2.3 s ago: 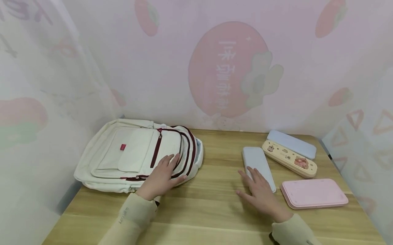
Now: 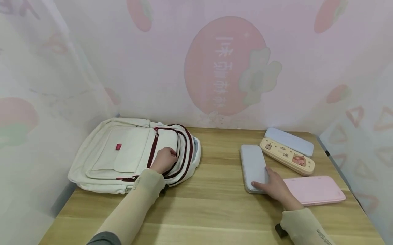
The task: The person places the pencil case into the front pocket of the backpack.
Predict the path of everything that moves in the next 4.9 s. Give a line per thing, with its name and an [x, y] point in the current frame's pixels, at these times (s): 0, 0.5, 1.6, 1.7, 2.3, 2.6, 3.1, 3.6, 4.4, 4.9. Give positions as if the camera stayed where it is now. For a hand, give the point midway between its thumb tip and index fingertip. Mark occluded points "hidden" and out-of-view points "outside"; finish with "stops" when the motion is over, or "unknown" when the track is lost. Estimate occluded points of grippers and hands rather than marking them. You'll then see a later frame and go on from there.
pale grey-blue pencil case: [254, 168] [252, 168] [246, 168] [246, 168] [246, 163] [244, 164] [244, 165] [242, 162] [230, 158] [222, 158]
left hand: [169, 157] [167, 156] [169, 155] [169, 154] [167, 154] [168, 154] [164, 152] [161, 151] [156, 149] [154, 147]
right hand: [252, 174] [252, 175] [249, 177] [250, 176] [259, 170] [257, 170] [260, 169] [261, 166] [248, 160] [241, 157]

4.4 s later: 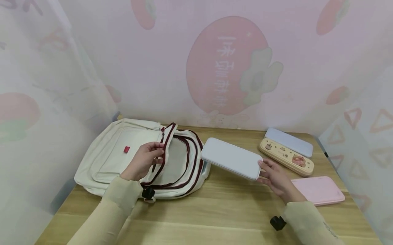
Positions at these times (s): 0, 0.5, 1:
pale grey-blue pencil case: [232, 158] [224, 158] [213, 159]
right hand: [249, 160] [242, 157] [230, 156]

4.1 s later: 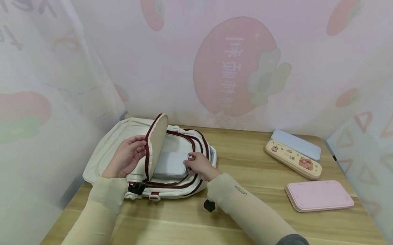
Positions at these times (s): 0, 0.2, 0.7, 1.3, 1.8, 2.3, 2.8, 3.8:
right hand: [179, 157] [177, 158] [173, 161] [179, 162] [194, 165] [215, 165] [232, 163] [280, 170]

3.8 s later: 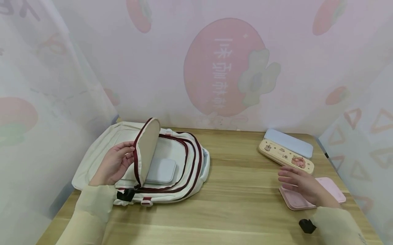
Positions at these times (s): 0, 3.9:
pink pencil case: [319, 190] [304, 196]
right hand: [273, 170] [322, 199]

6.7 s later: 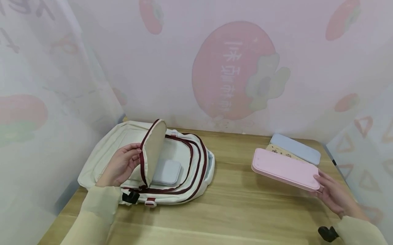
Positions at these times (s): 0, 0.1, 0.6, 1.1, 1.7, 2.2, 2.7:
pink pencil case: [286, 169] [284, 167] [278, 164] [272, 161] [264, 157] [251, 151] hidden
right hand: [306, 171] [305, 170] [297, 166] [291, 162] [283, 158] [268, 150] unknown

